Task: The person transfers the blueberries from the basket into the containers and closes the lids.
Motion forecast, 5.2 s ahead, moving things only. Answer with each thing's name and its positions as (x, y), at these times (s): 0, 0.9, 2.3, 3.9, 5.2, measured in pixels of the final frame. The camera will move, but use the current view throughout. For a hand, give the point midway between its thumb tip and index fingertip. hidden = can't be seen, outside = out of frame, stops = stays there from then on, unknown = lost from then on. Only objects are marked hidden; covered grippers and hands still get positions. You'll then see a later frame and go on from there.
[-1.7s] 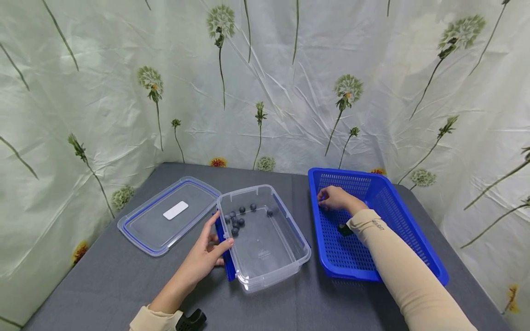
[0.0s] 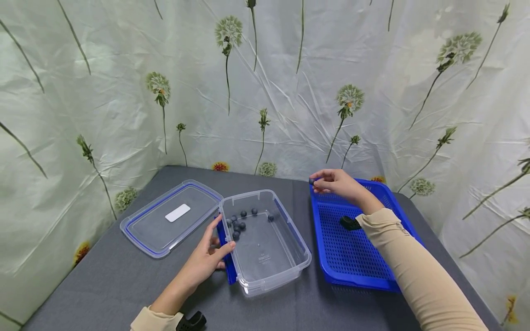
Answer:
blueberry: (311, 181) (272, 194) hidden hidden hidden
left hand: (225, 230) (225, 230) (224, 229) (149, 201) (136, 207)
right hand: (311, 182) (271, 194) (256, 203) (172, 228) unknown

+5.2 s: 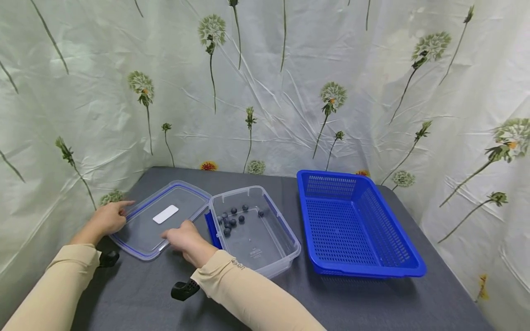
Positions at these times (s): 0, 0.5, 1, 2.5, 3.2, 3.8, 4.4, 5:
clear plastic lid with blue seal: (162, 218) (161, 216) (169, 199) (254, 204) (264, 210) (270, 204) (274, 190) (275, 183)
left hand: (122, 210) (119, 213) (123, 201) (208, 213) (219, 213) (224, 212) (223, 205) (227, 200)

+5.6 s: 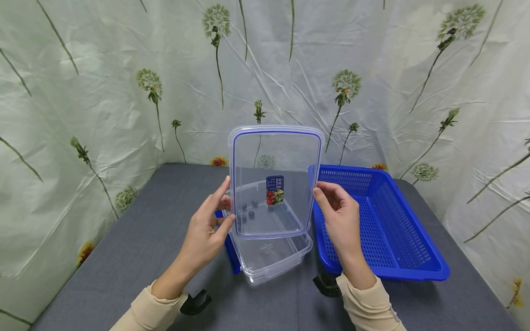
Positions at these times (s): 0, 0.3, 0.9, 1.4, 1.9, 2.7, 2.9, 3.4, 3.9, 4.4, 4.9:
clear plastic lid with blue seal: (274, 183) (269, 185) (266, 197) (262, 205) (263, 214) (263, 219) (262, 220) (261, 221) (260, 223) (253, 221) (252, 221)
clear plastic container with blue latches: (266, 234) (266, 234) (266, 234) (266, 234) (266, 234) (266, 234) (266, 234) (263, 235) (260, 235) (253, 232) (252, 233)
left hand: (228, 198) (228, 200) (232, 209) (231, 216) (230, 221) (230, 229) (229, 228) (230, 231) (227, 232) (217, 223) (217, 223)
right hand: (313, 187) (307, 182) (297, 185) (289, 193) (286, 202) (286, 208) (285, 207) (284, 210) (283, 214) (277, 226) (279, 235)

